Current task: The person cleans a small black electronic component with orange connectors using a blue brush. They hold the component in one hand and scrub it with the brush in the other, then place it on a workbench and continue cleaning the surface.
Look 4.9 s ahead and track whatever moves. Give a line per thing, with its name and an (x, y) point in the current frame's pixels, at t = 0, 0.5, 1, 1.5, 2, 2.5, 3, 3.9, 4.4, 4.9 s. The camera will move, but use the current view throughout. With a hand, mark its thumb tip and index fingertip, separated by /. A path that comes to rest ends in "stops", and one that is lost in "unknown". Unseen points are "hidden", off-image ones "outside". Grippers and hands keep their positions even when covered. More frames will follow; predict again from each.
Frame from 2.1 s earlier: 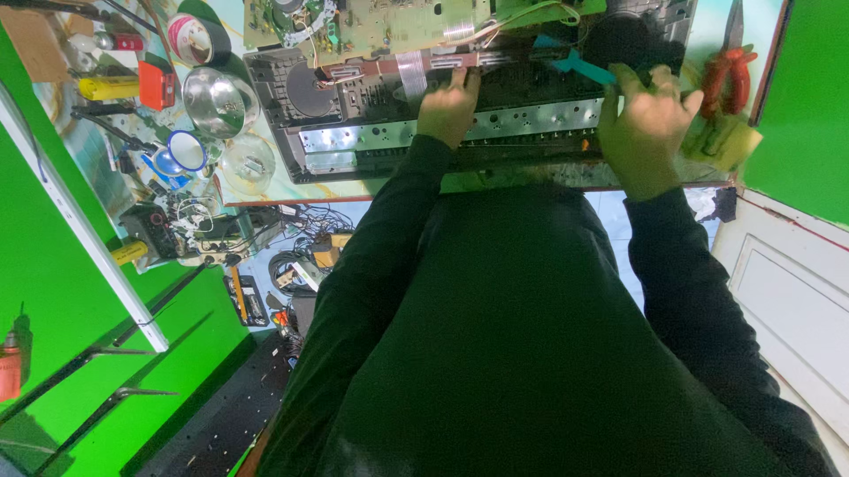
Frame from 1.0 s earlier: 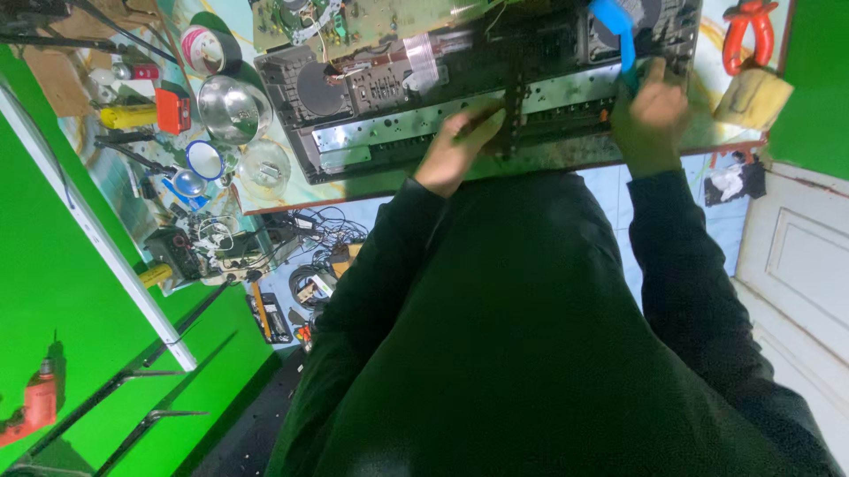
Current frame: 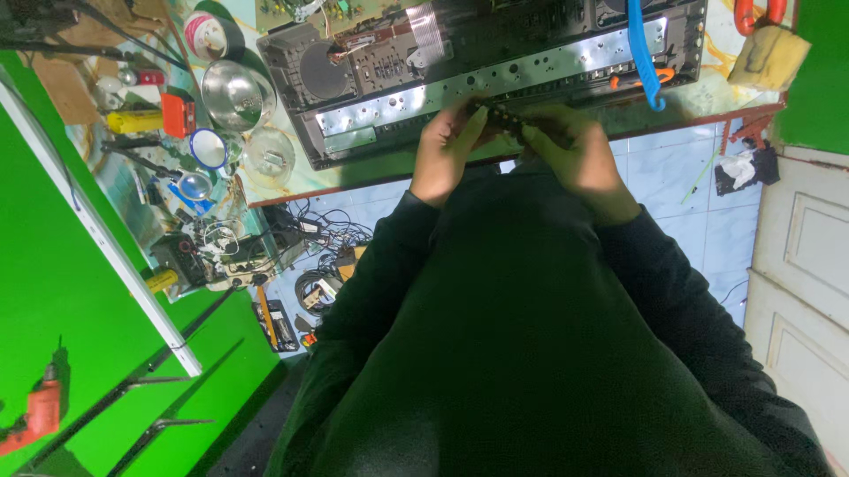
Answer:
black component with orange connectors: (504, 121) (557, 110) (611, 117) (618, 117) (623, 112) (633, 115) (644, 111) stops
left hand: (480, 116)/(486, 94) (518, 119)/(523, 90) (569, 134)/(565, 101) (573, 133)/(570, 101) (585, 139)/(575, 106) (598, 142)/(591, 113) (608, 142)/(598, 116) (613, 137)/(605, 121) (594, 134)/(588, 113) (609, 137)/(601, 112)
right hand: (531, 134)/(524, 117) (612, 116)/(592, 96) (661, 126)/(670, 101) (670, 127)/(674, 92) (673, 111)/(674, 87) (680, 115)/(680, 90) (689, 108)/(692, 79) (695, 105)/(697, 78) stops

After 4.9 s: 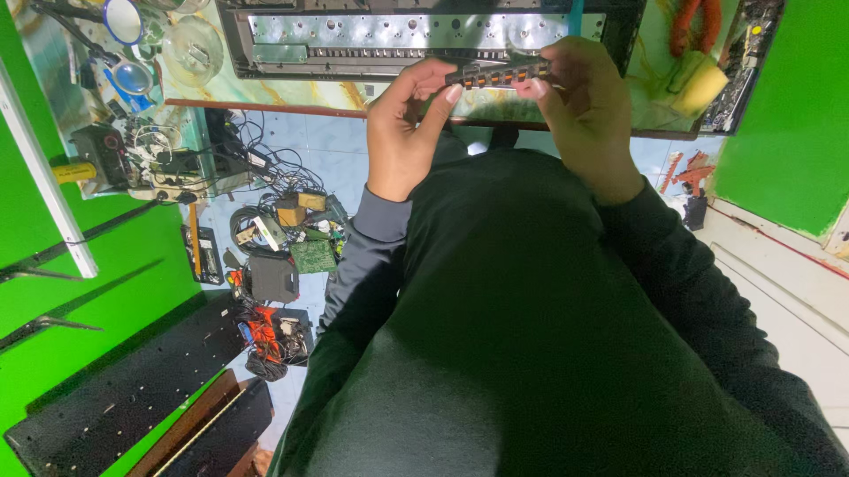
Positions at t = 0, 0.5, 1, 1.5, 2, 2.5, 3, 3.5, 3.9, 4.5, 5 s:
blue scrub brush: (576, 16) (576, 16) (576, 16) (576, 16) (576, 16) (576, 16) (576, 16) (576, 16) (576, 16) (576, 16) (570, 32)
black component with orange connectors: (497, 77) (497, 75) (496, 77) (506, 82) (506, 77) (513, 87) (507, 79) (510, 85) (510, 86) (507, 95) (476, 81)
left hand: (456, 93)/(451, 64) (457, 92)/(449, 56) (456, 92)/(450, 55) (467, 100)/(464, 72) (467, 96)/(464, 63) (481, 113)/(469, 91) (479, 103)/(468, 63) (482, 106)/(477, 71) (488, 106)/(481, 73) (468, 90)/(490, 78) (459, 86)/(489, 85)
right hand: (540, 88)/(550, 56) (538, 88)/(551, 59) (536, 94)/(550, 61) (546, 94)/(558, 61) (542, 94)/(561, 59) (550, 95)/(564, 82) (546, 92)/(569, 52) (540, 89)/(553, 60) (536, 90)/(551, 67) (539, 94)/(545, 61) (567, 75)/(563, 71)

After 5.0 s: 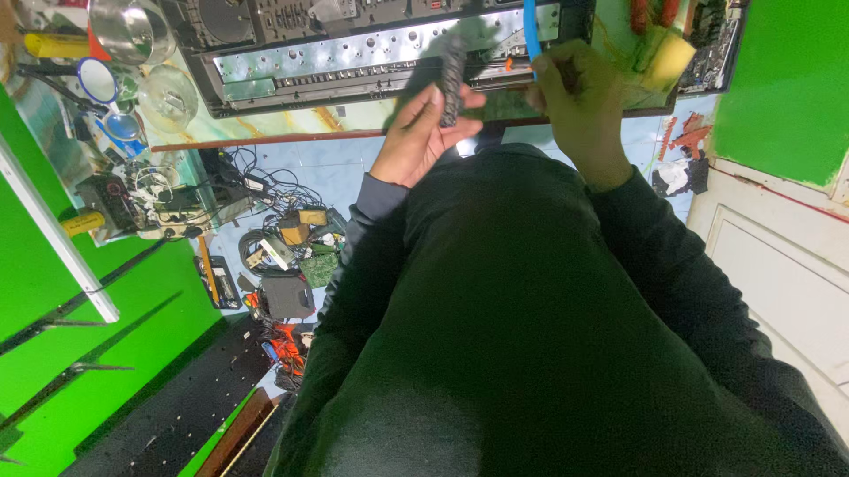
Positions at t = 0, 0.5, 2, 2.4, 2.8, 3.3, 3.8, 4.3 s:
blue scrub brush: (532, 29) (526, 17) (515, 0) outside (615, 62) (611, 85) (685, 7) (634, 51)
black component with orange connectors: (452, 82) (450, 88) (452, 42) (483, 65) (538, 51) (532, 65) (534, 60) (567, 46)
left hand: (435, 91)/(466, 85) (440, 96)/(459, 71) (442, 44)/(458, 3) (473, 54)/(493, 27) (479, 43)/(551, 30) (468, 44)/(555, 15) (474, 21)/outside (504, 18)/(599, 12)
right hand: (542, 64)/(538, 60) (532, 63)/(526, 61) (516, 60)/(533, 24) (578, 46)/(593, 17) (617, 78)/(620, 59) (616, 84)/(626, 71) (632, 57)/(637, 37) (620, 62)/(639, 44)

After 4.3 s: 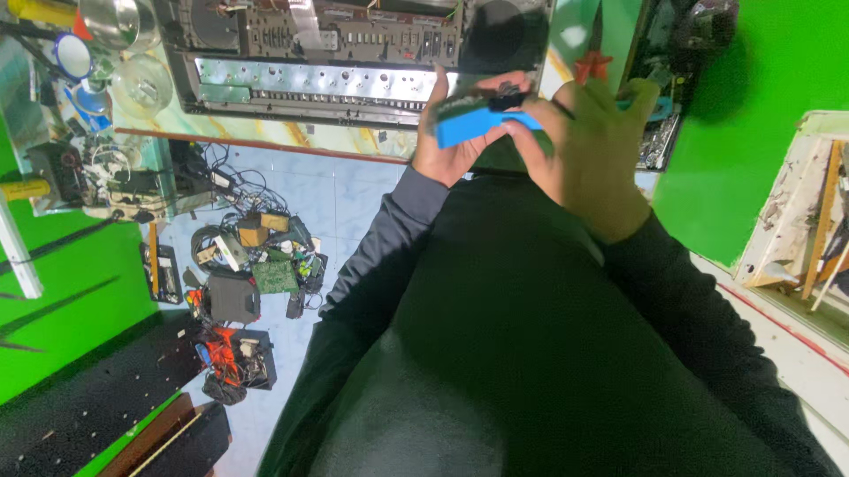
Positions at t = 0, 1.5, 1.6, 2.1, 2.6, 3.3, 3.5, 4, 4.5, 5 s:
blue scrub brush: (511, 118) (579, 83) (529, 123) (573, 86) (529, 121) (520, 123) (579, 83) (528, 121) (549, 101) (540, 104)
black component with orange connectors: (486, 101) (479, 112) (488, 100) (467, 110) (479, 99) (490, 102) (476, 112) (489, 99) (494, 81) (484, 98)
left hand: (435, 66)/(513, 79) (437, 71)/(502, 68) (436, 71)/(512, 71) (414, 68)/(492, 69) (419, 65)/(505, 66) (437, 64)/(516, 71) (437, 66)/(508, 75) (443, 66)/(518, 67) (442, 63)/(516, 51) (433, 65)/(510, 45)
right hand: (517, 124)/(534, 113) (579, 106)/(587, 99) (531, 126)/(552, 123) (570, 106)/(584, 98) (533, 124)/(553, 117) (531, 122)/(544, 112) (572, 94)/(584, 86) (539, 130)/(551, 121) (548, 113)/(558, 102) (534, 124)/(548, 113)

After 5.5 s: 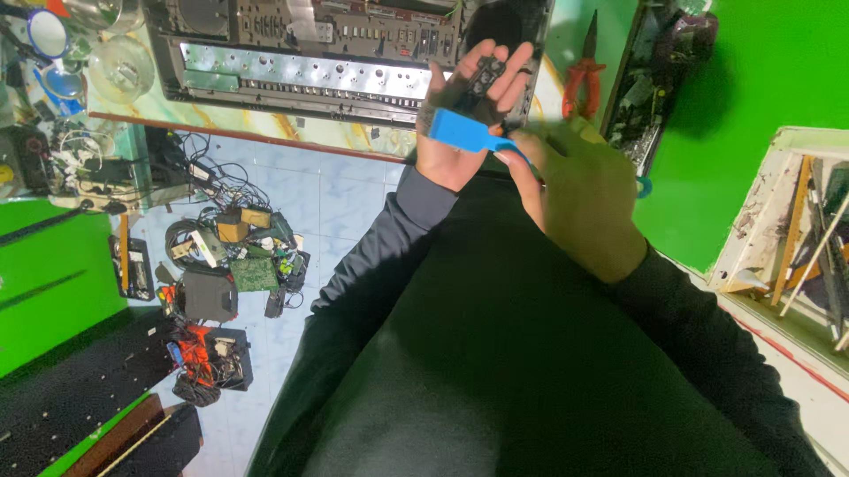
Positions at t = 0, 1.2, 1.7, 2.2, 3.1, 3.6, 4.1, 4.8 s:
blue scrub brush: (501, 144) (509, 125) (500, 137) (535, 109) (410, 126) (393, 112) (332, 132) (417, 110)
black component with orange connectors: (475, 87) (479, 93) (479, 96) (468, 108) (409, 81) (355, 96) (353, 90) (369, 96)
left hand: (430, 65)/(490, 51) (421, 68)/(499, 47) (418, 70)/(498, 48) (421, 61)/(500, 45) (353, 35)/(435, 41) (329, 35)/(386, 57) (300, 41)/(381, 54) (334, 38)/(411, 43)
right hand: (508, 149)/(524, 138) (515, 141)/(529, 131) (515, 142)/(520, 118) (538, 140)/(544, 115) (436, 168)/(446, 161) (391, 145)/(395, 128) (343, 164)/(346, 143) (408, 151)/(418, 134)

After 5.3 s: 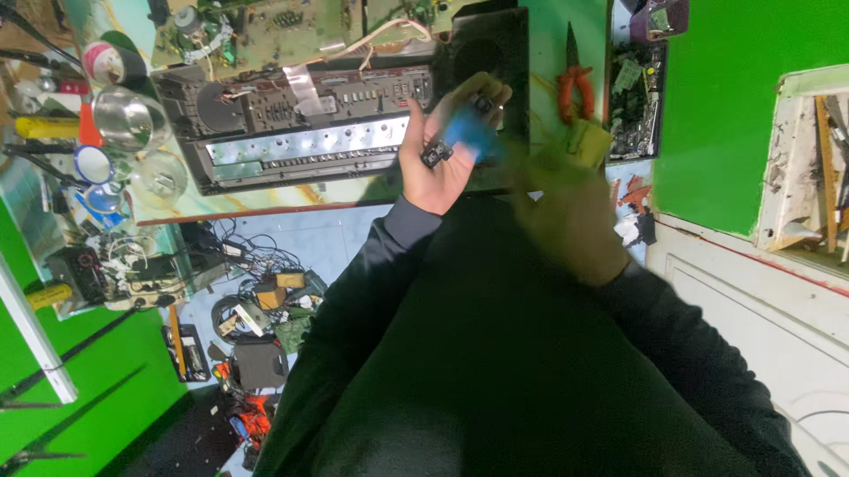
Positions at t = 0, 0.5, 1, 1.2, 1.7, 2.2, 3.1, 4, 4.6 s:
blue scrub brush: (494, 148) (557, 116) (545, 116) (532, 119) (544, 121) (548, 122) (550, 128) (544, 111) (530, 122)
black component with orange connectors: (455, 131) (477, 133) (496, 134) (505, 140) (499, 124) (486, 136) (495, 132) (495, 128) (485, 126)
left hand: (406, 100)/(478, 79) (436, 101)/(494, 78) (490, 122)/(489, 76) (502, 122)/(480, 71) (483, 126)/(501, 101) (471, 120)/(486, 96) (482, 130)/(496, 104) (479, 126)/(499, 107) (471, 121)/(487, 95)
right hand: (503, 176)/(508, 157) (572, 133)/(574, 114) (528, 153)/(534, 147) (512, 166)/(517, 153) (525, 153)/(525, 139) (553, 132)/(556, 119) (556, 138)/(548, 96) (553, 128)/(550, 82) (535, 135)/(530, 99)

